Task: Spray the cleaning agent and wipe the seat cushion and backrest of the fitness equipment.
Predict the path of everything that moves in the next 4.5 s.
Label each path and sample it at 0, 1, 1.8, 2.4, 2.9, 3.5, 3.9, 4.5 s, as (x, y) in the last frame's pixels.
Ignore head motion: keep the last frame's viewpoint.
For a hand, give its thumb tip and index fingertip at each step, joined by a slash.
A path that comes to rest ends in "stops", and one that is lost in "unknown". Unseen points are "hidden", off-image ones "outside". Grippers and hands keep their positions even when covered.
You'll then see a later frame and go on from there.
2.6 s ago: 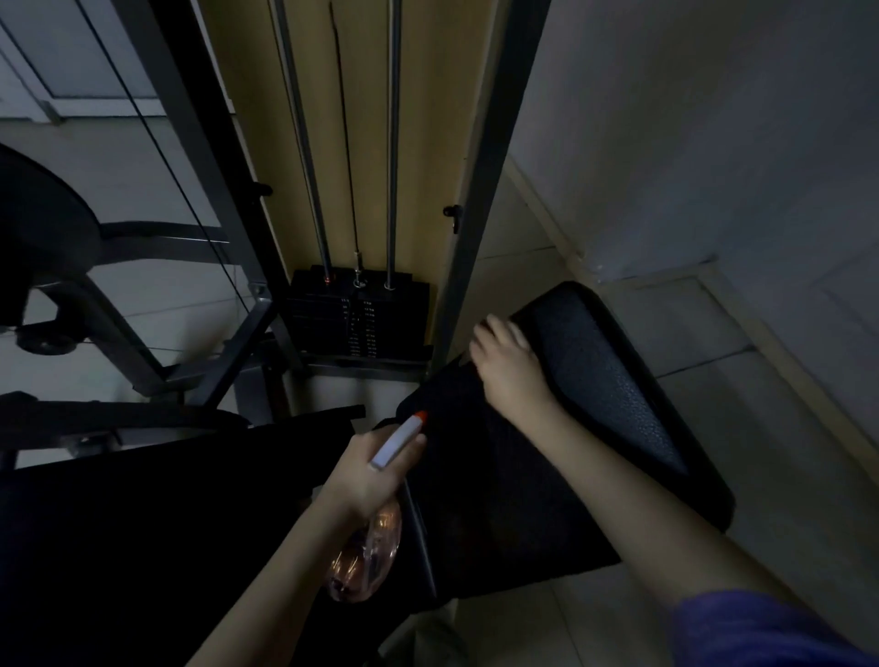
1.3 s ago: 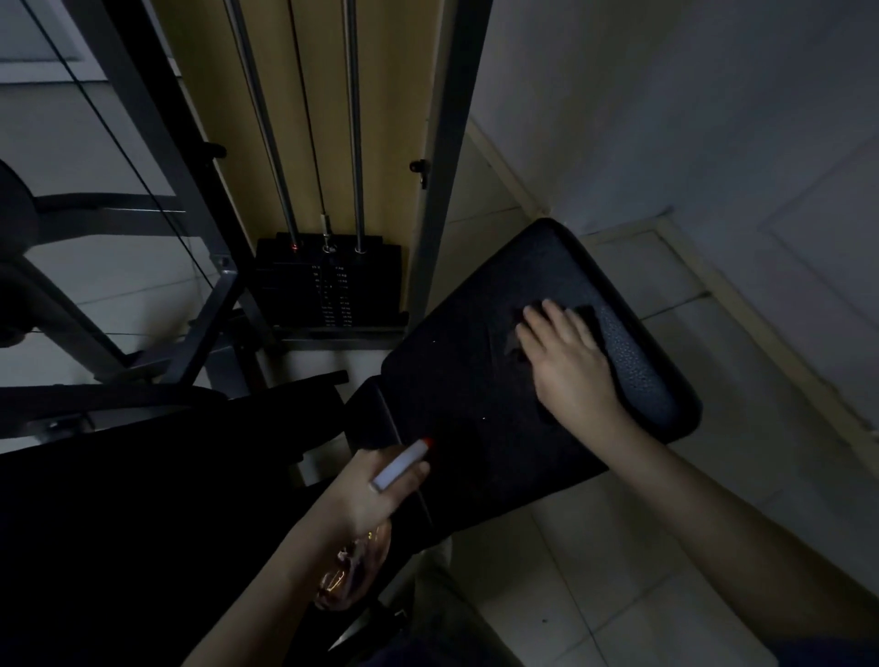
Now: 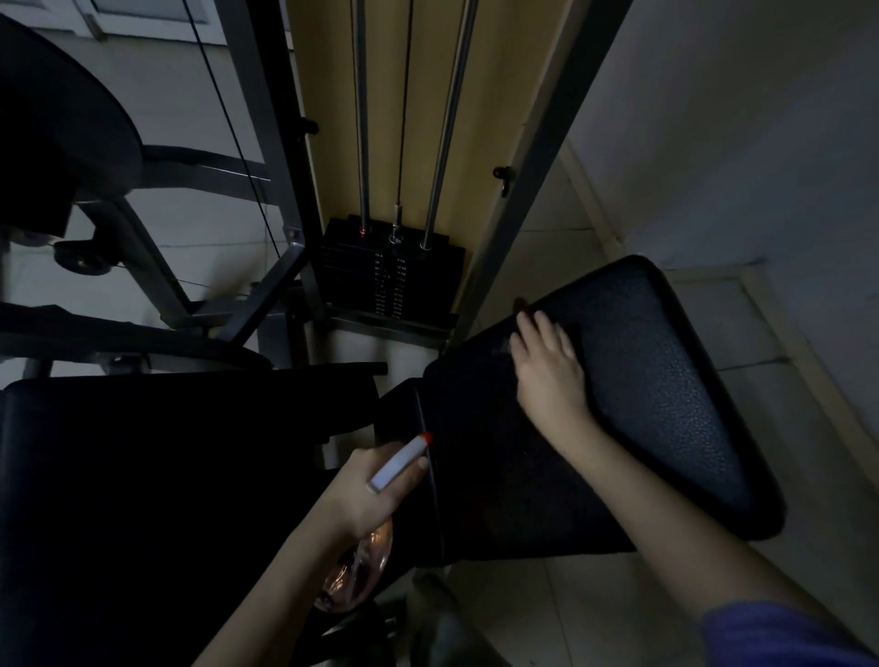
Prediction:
pink spray bottle with white trigger head: (364, 545) (357, 587) (367, 626) (364, 637) (362, 633) (350, 597) (342, 578) (327, 574)
dark brown cleaning cloth: (536, 334) (508, 468) (575, 506) (519, 478) (524, 476) (523, 477) (521, 503) (479, 512)
left hand: (425, 454)/(412, 480) (439, 504)/(432, 524) (455, 553)/(455, 567) (444, 561)/(434, 570) (429, 551)/(426, 557) (404, 507)/(398, 534) (389, 498)/(383, 509) (372, 493)/(368, 504)
right hand: (534, 385)/(524, 350) (518, 514)/(496, 484) (574, 527)/(560, 495) (524, 513)/(506, 480) (523, 497)/(511, 472) (523, 495)/(512, 470) (529, 524)/(516, 497) (491, 533)/(476, 510)

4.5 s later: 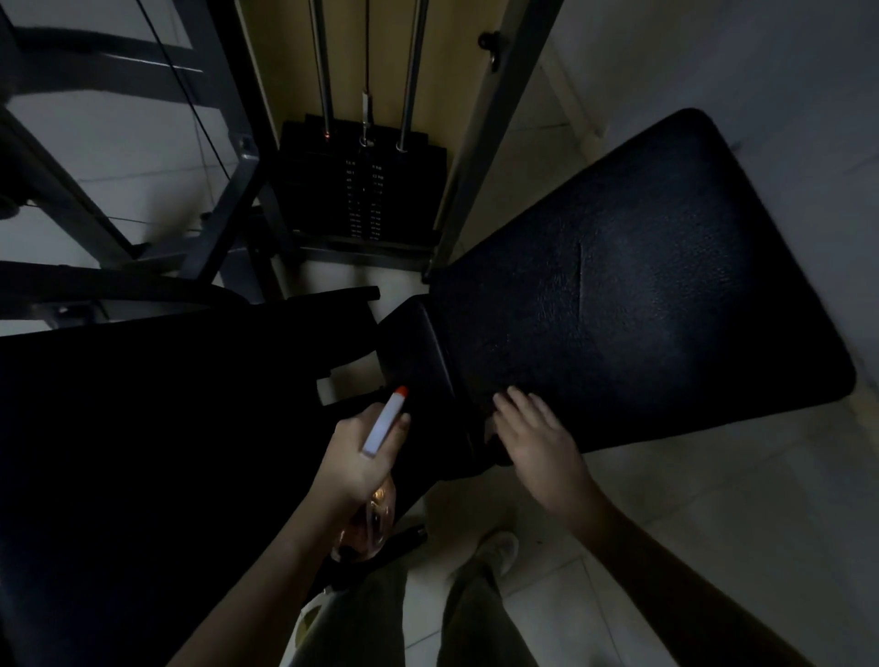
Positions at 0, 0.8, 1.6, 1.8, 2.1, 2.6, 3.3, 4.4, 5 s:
pink spray bottle with white trigger head: (372, 501) (381, 486) (367, 457) (370, 441) (363, 438) (418, 431) (631, 518) (873, 574) (840, 609)
dark brown cleaning cloth: (511, 419) (501, 295) (436, 316) (461, 314) (443, 278) (508, 342) (757, 275) (820, 297) (819, 301)
left hand: (404, 416)/(400, 427) (412, 405)/(408, 417) (401, 377)/(398, 388) (401, 363)/(403, 366) (395, 356)/(392, 366) (457, 346)/(448, 360) (673, 413)/(643, 423) outside/(846, 493) (797, 514)/(800, 548)
right hand: (526, 438)/(507, 418) (506, 314)/(495, 289) (446, 329)/(434, 321) (485, 348)/(465, 326) (436, 283)/(422, 265) (509, 369)/(506, 381) (740, 316)/(728, 299) (804, 304)/(831, 309) (805, 306)/(805, 304)

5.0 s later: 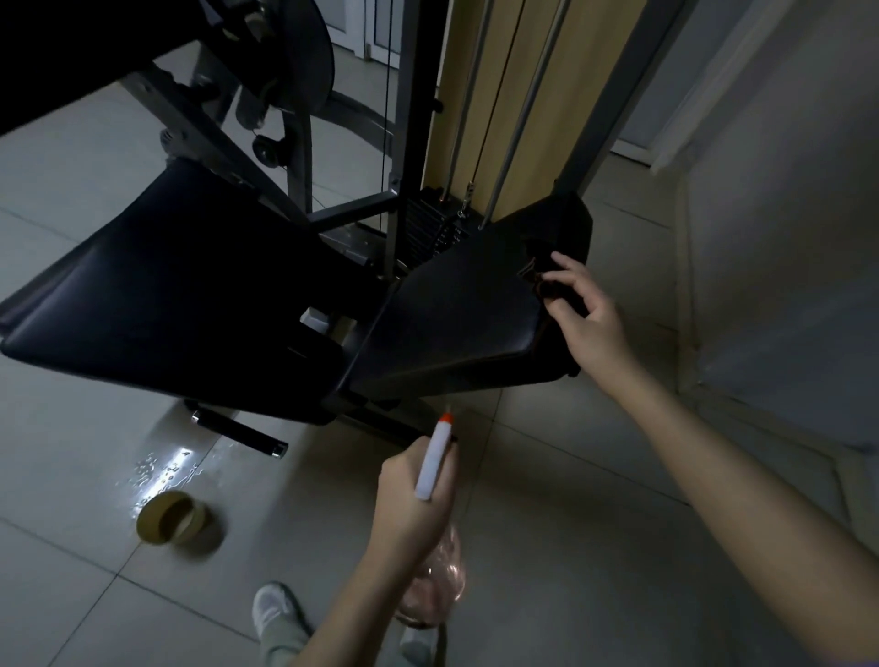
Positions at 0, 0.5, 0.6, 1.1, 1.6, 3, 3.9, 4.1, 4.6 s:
pink spray bottle with white trigger head: (434, 550) (418, 563) (420, 561) (398, 555) (387, 521) (325, 514) (301, 522) (296, 523) (282, 521)
dark brown cleaning cloth: (551, 292) (549, 301) (537, 320) (473, 352) (410, 365) (347, 387) (318, 398) (329, 395) (329, 397)
left hand: (453, 441)/(443, 480) (423, 449)/(418, 485) (425, 453)/(424, 485) (403, 461)/(405, 482) (394, 446)/(395, 466) (320, 448)/(326, 467) (301, 462)/(306, 475) (296, 462)/(302, 474) (284, 453)/(289, 465)
right hand: (544, 295)/(534, 282) (549, 306)/(535, 285) (542, 326)/(530, 302) (464, 372)/(447, 364) (401, 383)/(391, 375) (343, 396)/(341, 395) (310, 423)/(310, 416) (327, 422)/(321, 414) (334, 405)/(340, 410)

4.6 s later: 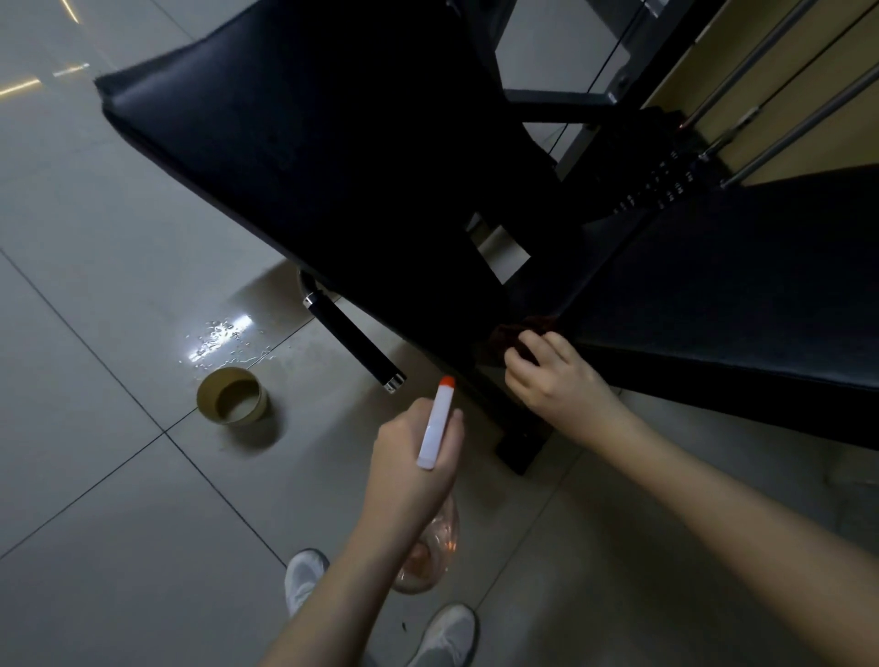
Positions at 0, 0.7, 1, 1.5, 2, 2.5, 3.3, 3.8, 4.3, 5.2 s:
pink spray bottle with white trigger head: (429, 517) (288, 592) outside hidden hidden hidden hidden hidden hidden hidden
dark brown cleaning cloth: (515, 344) (528, 244) outside hidden hidden outside outside outside hidden hidden
left hand: (458, 410)/(450, 427) (384, 362)/(377, 377) (230, 228)/(142, 138) unknown
right hand: (528, 360)/(517, 367) (548, 192)/(535, 169) outside unknown

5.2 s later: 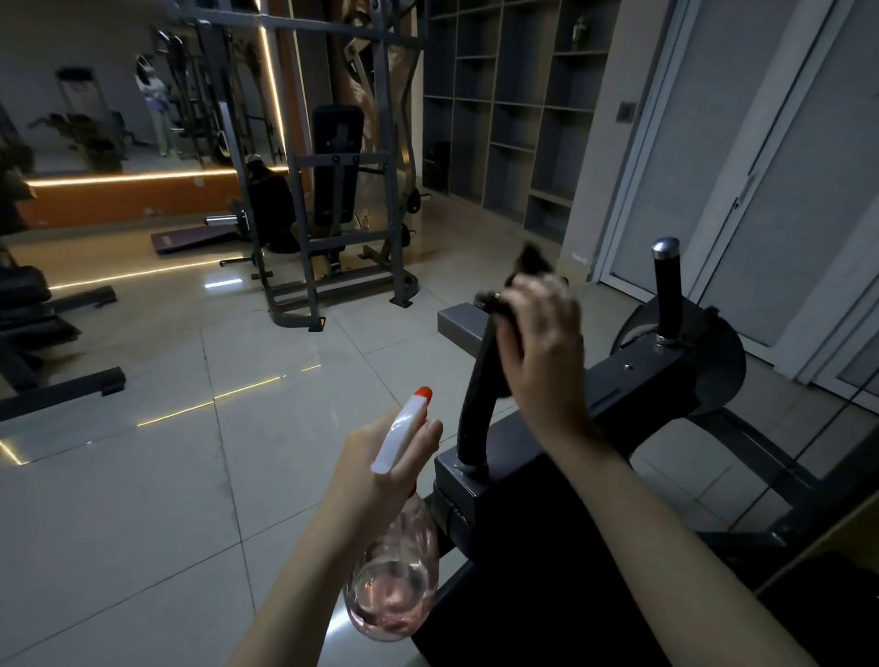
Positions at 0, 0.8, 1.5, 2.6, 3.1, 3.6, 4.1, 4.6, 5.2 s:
pink spray bottle with white trigger head: (394, 543) (404, 546) (376, 583) (354, 568) (391, 561) (418, 552) (399, 583) (395, 617) (378, 652)
dark brown cleaning cloth: (519, 292) (476, 313) (461, 416) (453, 454) (511, 360) (497, 405) (489, 448) (494, 447) (511, 435)
left hand: (439, 426)/(427, 440) (447, 422)/(437, 436) (418, 446)/(411, 462) (381, 439)/(387, 462) (428, 441)/(417, 458) (451, 437)/(437, 457) (439, 463)/(425, 477) (450, 492)/(440, 504) (451, 525)/(434, 545)
right hand: (501, 304)/(506, 293) (467, 335)/(474, 333) (437, 454)/(449, 461) (438, 480)/(438, 489) (539, 317)/(528, 317) (511, 375)/(500, 365) (480, 453)/(480, 455) (490, 463)/(488, 458) (501, 450)/(502, 461)

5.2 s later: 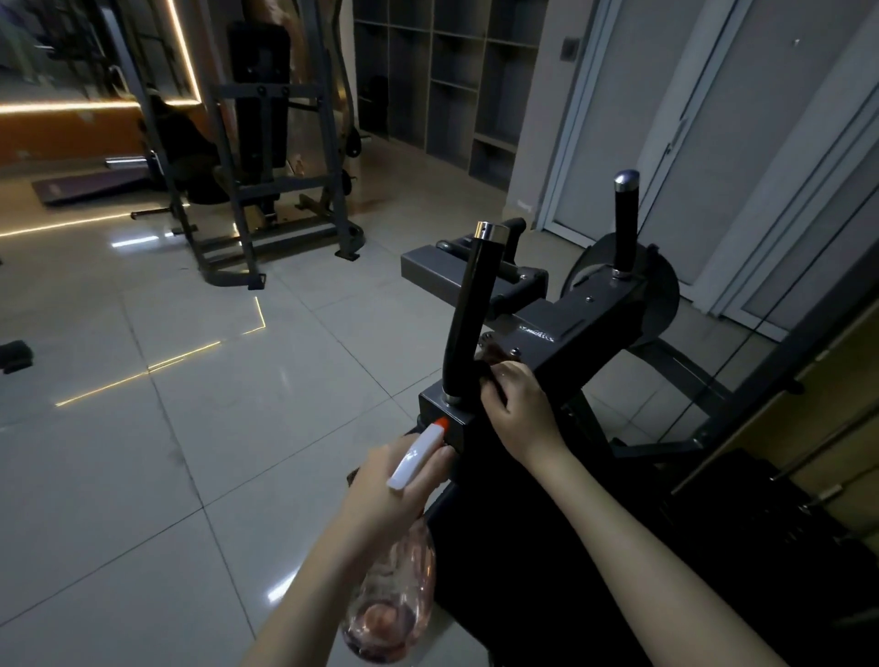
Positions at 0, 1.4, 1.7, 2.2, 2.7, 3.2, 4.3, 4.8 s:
pink spray bottle with white trigger head: (393, 568) (600, 451) (584, 416) (548, 408) (558, 400) (552, 399) stops
dark brown cleaning cloth: (493, 366) (556, 318) (558, 312) (557, 307) (507, 263) (472, 311) (492, 304) (501, 299)
left hand: (454, 447)/(432, 470) (623, 351)/(591, 380) (575, 314)/(566, 340) (524, 316)/(526, 339) (535, 316)/(528, 340) (528, 316)/(531, 334) (523, 319)/(526, 332) (526, 317)/(524, 340)
right hand: (484, 380)/(484, 391) (555, 327)/(554, 328) (562, 312)/(560, 309) (560, 304)/(560, 310) (512, 265)/(501, 258) (466, 311)/(465, 301) (498, 282)/(495, 288) (494, 294)/(493, 292)

